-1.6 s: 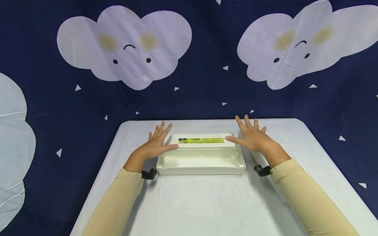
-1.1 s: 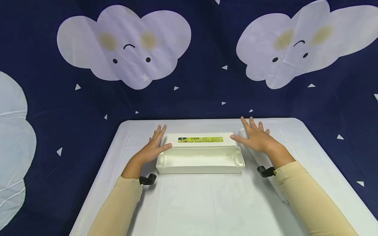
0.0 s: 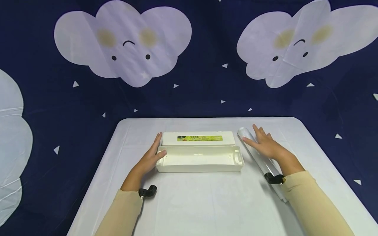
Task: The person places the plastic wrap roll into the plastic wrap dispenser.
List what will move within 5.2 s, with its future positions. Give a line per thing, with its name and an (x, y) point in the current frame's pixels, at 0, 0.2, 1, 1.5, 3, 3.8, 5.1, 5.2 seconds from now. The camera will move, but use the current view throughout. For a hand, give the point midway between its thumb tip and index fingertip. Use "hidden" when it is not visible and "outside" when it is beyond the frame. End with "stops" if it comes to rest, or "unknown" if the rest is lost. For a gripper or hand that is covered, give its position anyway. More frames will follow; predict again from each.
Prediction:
left hand: (164, 142) (163, 144) (163, 146) (165, 151) (166, 154) stops
right hand: (250, 131) (253, 133) (258, 138) (261, 141) (258, 154) stops

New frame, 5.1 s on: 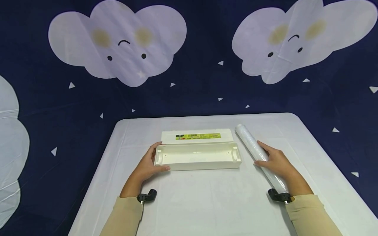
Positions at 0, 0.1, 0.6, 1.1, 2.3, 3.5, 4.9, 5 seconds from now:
clear plastic wrap roll: (261, 158) (261, 158) (261, 158) (263, 156) (262, 145) (252, 138) (244, 134) (244, 134)

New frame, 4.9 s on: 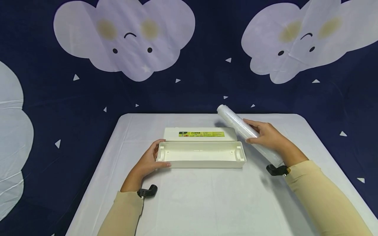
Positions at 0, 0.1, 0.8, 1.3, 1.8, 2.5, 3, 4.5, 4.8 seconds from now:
clear plastic wrap roll: (249, 134) (249, 134) (246, 133) (243, 133) (242, 133) (239, 132) (237, 131) (229, 133) (228, 134)
right hand: (246, 130) (245, 130) (242, 130) (240, 130) (238, 129) (236, 130) (233, 129) (225, 132) (224, 132)

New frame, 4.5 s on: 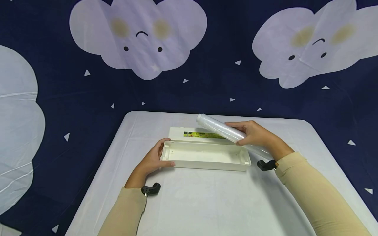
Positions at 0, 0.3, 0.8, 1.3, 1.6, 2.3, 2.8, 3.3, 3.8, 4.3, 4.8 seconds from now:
clear plastic wrap roll: (235, 136) (234, 136) (229, 137) (227, 139) (225, 139) (219, 142) (216, 143) (214, 144) (211, 146) (209, 148) (207, 149)
right hand: (231, 134) (230, 134) (226, 136) (223, 138) (222, 139) (218, 142) (215, 145) (213, 145) (211, 147) (209, 149) (207, 150)

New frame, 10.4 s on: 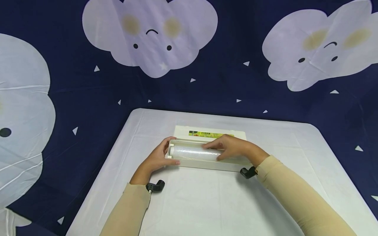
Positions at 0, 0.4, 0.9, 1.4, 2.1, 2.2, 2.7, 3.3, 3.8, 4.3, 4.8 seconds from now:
right hand: (211, 155) (215, 155) (218, 156) (221, 156) (226, 156) (227, 156) (232, 156) (239, 155) (245, 152) (250, 151) (250, 155)

